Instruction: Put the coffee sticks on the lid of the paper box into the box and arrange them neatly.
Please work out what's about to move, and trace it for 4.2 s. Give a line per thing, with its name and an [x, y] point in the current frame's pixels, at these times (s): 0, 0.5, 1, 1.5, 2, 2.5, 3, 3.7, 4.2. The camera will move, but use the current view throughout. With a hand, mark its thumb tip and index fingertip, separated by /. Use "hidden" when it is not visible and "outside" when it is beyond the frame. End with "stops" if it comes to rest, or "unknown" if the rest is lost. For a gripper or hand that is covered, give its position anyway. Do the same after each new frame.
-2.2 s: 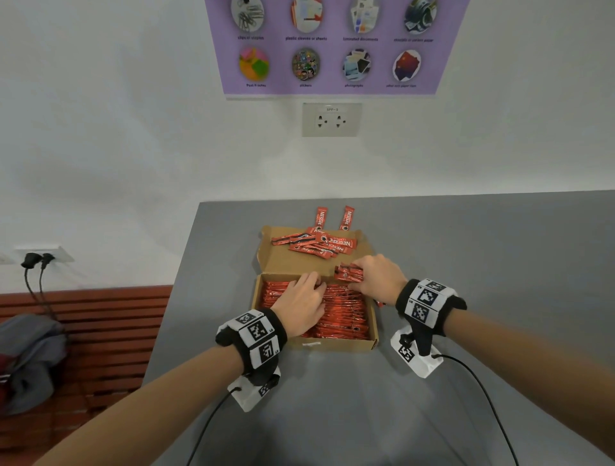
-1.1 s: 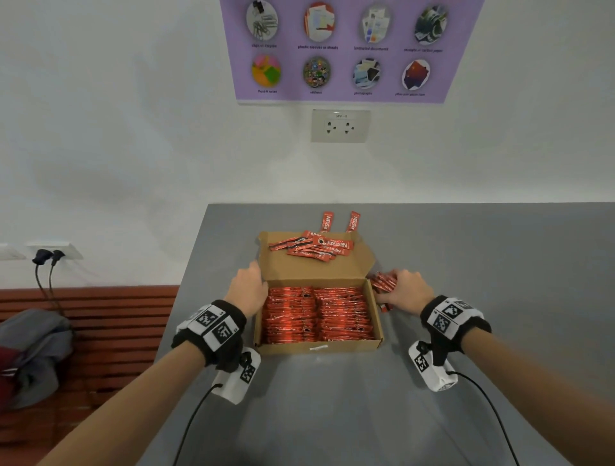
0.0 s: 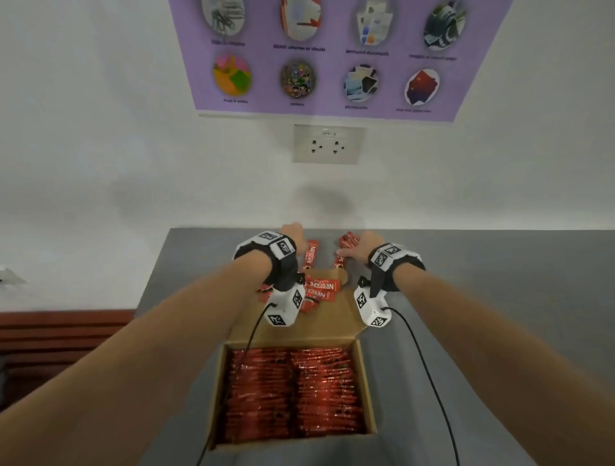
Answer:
small bunch of red coffee sticks: [349, 240] [352, 232] [319, 255] [285, 314] [303, 331] [304, 329] [285, 340] [299, 319] [284, 331]
red Nescafe coffee stick: [310, 254] [328, 237] [283, 273] [247, 330] [245, 357] [264, 356] [247, 342] [250, 343] [259, 359]
red Nescafe coffee stick: [340, 259] [366, 254] hidden hidden hidden hidden hidden hidden hidden
left hand: [300, 245]/[297, 247] [327, 239]/[318, 244] [270, 269]/[267, 266] [250, 335]/[254, 319] [263, 360]/[258, 361] [261, 361]/[260, 340] [250, 315]/[246, 320] [243, 327]/[240, 330] [247, 357]/[249, 352]
right hand: [332, 253]/[351, 253] [356, 247]/[361, 249] [296, 266]/[306, 277] [264, 326]/[276, 339] [273, 340]/[291, 363] [283, 341]/[291, 339] [262, 359]/[274, 369] [278, 337]/[288, 337] [279, 347]/[293, 355]

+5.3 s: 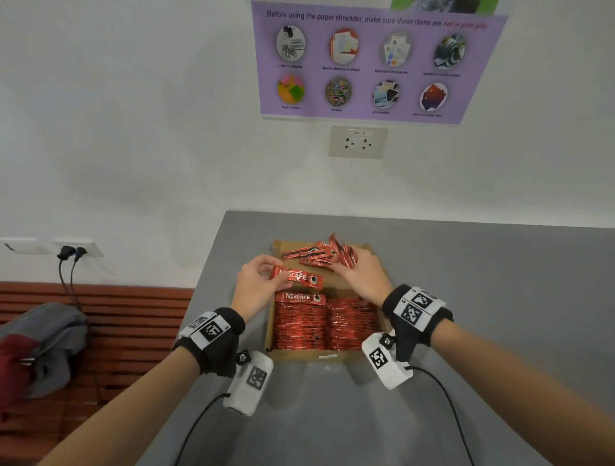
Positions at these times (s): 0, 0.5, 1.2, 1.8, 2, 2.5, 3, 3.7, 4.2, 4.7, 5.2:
small bunch of red coffee sticks: [342, 253] [326, 270] [316, 287] [316, 285] [317, 284] [314, 278] [342, 249] [319, 250] [322, 270] [316, 293] [312, 298]
red Nescafe coffee stick: [297, 278] [302, 281] [298, 305] stops
red Nescafe coffee stick: hidden hidden hidden hidden hidden hidden [304, 274] [304, 276] [295, 275] [301, 309] [302, 316]
left hand: [289, 275]/[284, 266] [293, 280]/[293, 274] [297, 306]/[296, 297] [301, 304]/[300, 293] [300, 305]/[299, 293] [302, 269]/[305, 261] [288, 277]/[292, 273] [307, 275]/[306, 273] [286, 270]/[290, 275] [293, 314]/[292, 298] [295, 315]/[286, 306]
right hand: [331, 260]/[333, 265] [314, 281]/[316, 276] [313, 301]/[318, 301] [315, 301]/[319, 296] [316, 299]/[319, 293] [306, 289]/[302, 269] [334, 255]/[337, 265] [305, 266]/[309, 259] [313, 280]/[313, 275] [314, 308]/[316, 302] [311, 312]/[313, 303]

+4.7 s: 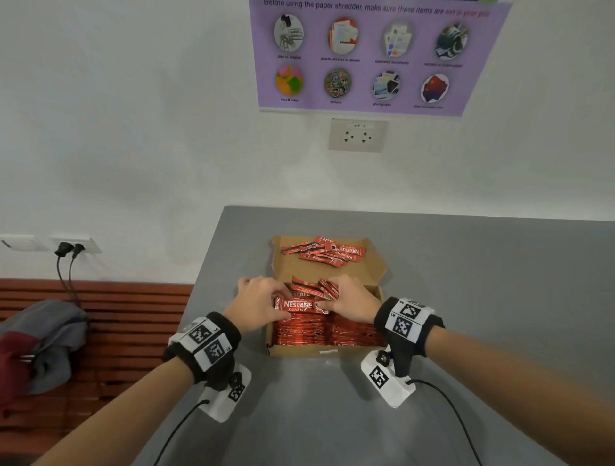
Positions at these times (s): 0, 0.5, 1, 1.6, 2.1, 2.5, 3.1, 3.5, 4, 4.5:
small bunch of red coffee sticks: [316, 288] [313, 293] [313, 285] [356, 250] [332, 274] [334, 263] [321, 302] [327, 300] [314, 291] [323, 281]
red Nescafe coffee stick: hidden hidden hidden [298, 272] [304, 278] [299, 277] [298, 314] [300, 319] stops
left hand: [293, 309]/[292, 293] [295, 310]/[286, 301] [289, 291]/[288, 283] [289, 273]/[296, 265] [300, 285]/[304, 273] [305, 281]/[309, 264] [291, 307]/[293, 307] [291, 311]/[295, 310] [308, 281]/[317, 276] [303, 285]/[309, 271]
right hand: [315, 303]/[316, 298] [311, 307]/[313, 298] [312, 298]/[318, 296] [341, 251]/[344, 254] [310, 281]/[313, 281] [310, 270]/[311, 254] [306, 318]/[309, 310] [314, 307]/[318, 310] [308, 309]/[308, 247] [303, 303]/[300, 265]

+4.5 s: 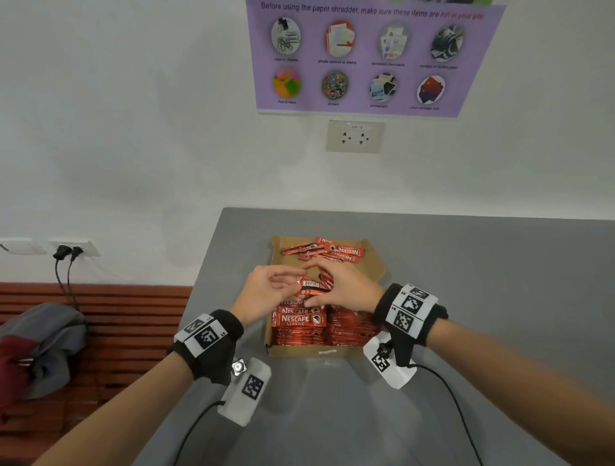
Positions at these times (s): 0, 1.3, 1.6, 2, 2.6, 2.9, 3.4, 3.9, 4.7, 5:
small bunch of red coffee sticks: [322, 282] [342, 260] [351, 262] [340, 262] [334, 266] [323, 285] [327, 307] [318, 307] [327, 293] [332, 306]
red Nescafe coffee stick: hidden [305, 270] [311, 258] [311, 269] [308, 266] [305, 294] [301, 324] [297, 328] stops
red Nescafe coffee stick: hidden [310, 289] [273, 267] [259, 306] [263, 313] hidden hidden hidden [297, 298] [299, 318]
left hand: [302, 285]/[308, 272] [287, 275]/[296, 264] [249, 252]/[262, 242] [301, 265]/[301, 276] [305, 271]/[301, 273] [297, 281]/[295, 279] [288, 317]/[285, 316] [283, 304]/[281, 307] [289, 291]/[290, 289] [287, 320]/[290, 316]
right hand: [302, 303]/[299, 266] [318, 265]/[314, 262] [326, 269]/[328, 267] [320, 270]/[324, 270] [307, 264]/[309, 269] [302, 290]/[300, 290] [313, 318]/[317, 319] [306, 320]/[312, 319] [304, 299]/[307, 297] [311, 324]/[312, 319]

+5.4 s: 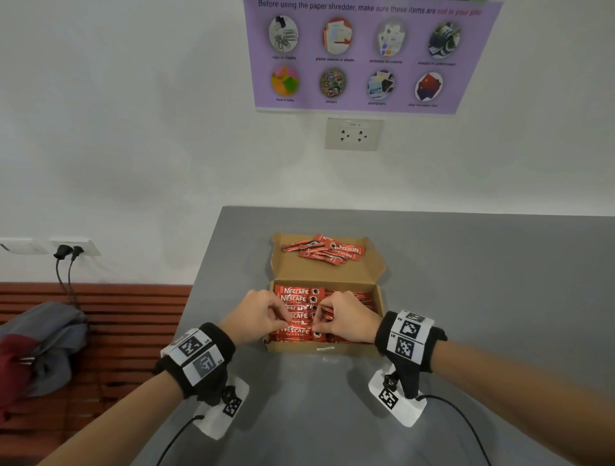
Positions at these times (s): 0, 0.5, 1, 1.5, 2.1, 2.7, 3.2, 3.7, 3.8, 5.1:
small bunch of red coffee sticks: [326, 311] [311, 288] [322, 291] hidden hidden hidden hidden hidden hidden hidden
pile of red Nescafe coffee sticks: [327, 250] [327, 250] [327, 250] [327, 250] [327, 250] [327, 250] [327, 250] [327, 250] [327, 250] [326, 221]
red Nescafe coffee stick: hidden hidden [313, 288] [324, 278] [321, 327] [305, 332] [311, 326] [296, 323] [295, 323] hidden
few red Nescafe coffee sticks: hidden hidden hidden [280, 283] [245, 349] [236, 346] [241, 346] [243, 347] [247, 345] hidden
left hand: [290, 323]/[292, 319] [308, 291]/[314, 288] [298, 284]/[298, 276] [263, 279]/[277, 276] [296, 334]/[291, 322] [281, 318]/[282, 315] [286, 306]/[284, 307] [287, 311]/[286, 312] [287, 301]/[287, 308] [314, 258]/[312, 247]
right hand: [309, 327]/[316, 325] [296, 306]/[301, 240] [300, 305]/[296, 259] [328, 280]/[326, 276] [329, 329]/[330, 322] [312, 332]/[315, 329] [318, 327]/[319, 323] [303, 338]/[306, 330] [299, 329]/[303, 324] [318, 262]/[321, 247]

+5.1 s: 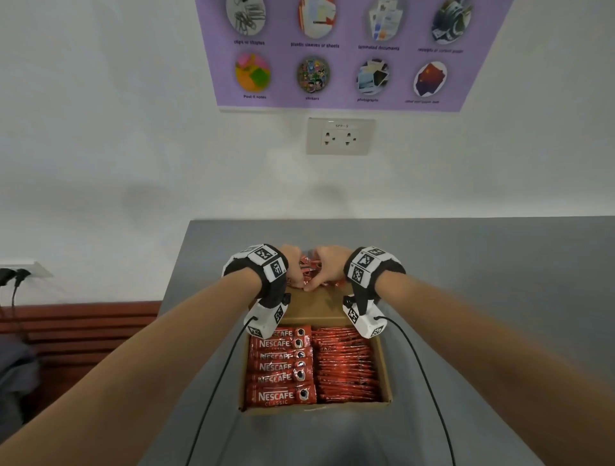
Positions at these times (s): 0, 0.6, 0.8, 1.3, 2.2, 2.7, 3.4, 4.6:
pile of red Nescafe coffee sticks: [310, 268] [307, 261] [312, 252] [313, 309] [322, 320] [353, 295] [351, 300] [373, 315]
few red Nescafe coffee sticks: hidden hidden hidden hidden [299, 325] [268, 295] [270, 298] [324, 308]
red Nescafe coffee stick: hidden hidden hidden hidden hidden [312, 312] [308, 322] [343, 332]
left hand: [298, 285]/[296, 269] [303, 268]/[296, 260] [304, 257]/[303, 245] [318, 319]/[317, 305] [312, 329]/[312, 337] [278, 296]/[287, 305] [308, 313]/[312, 321] [323, 327]/[320, 324]
right hand: [303, 290]/[307, 268] [309, 268]/[316, 264] [311, 257]/[316, 249] [307, 311]/[309, 297] [327, 303]/[331, 321] [334, 297]/[339, 302] [331, 300]/[331, 293] [369, 321]/[369, 319]

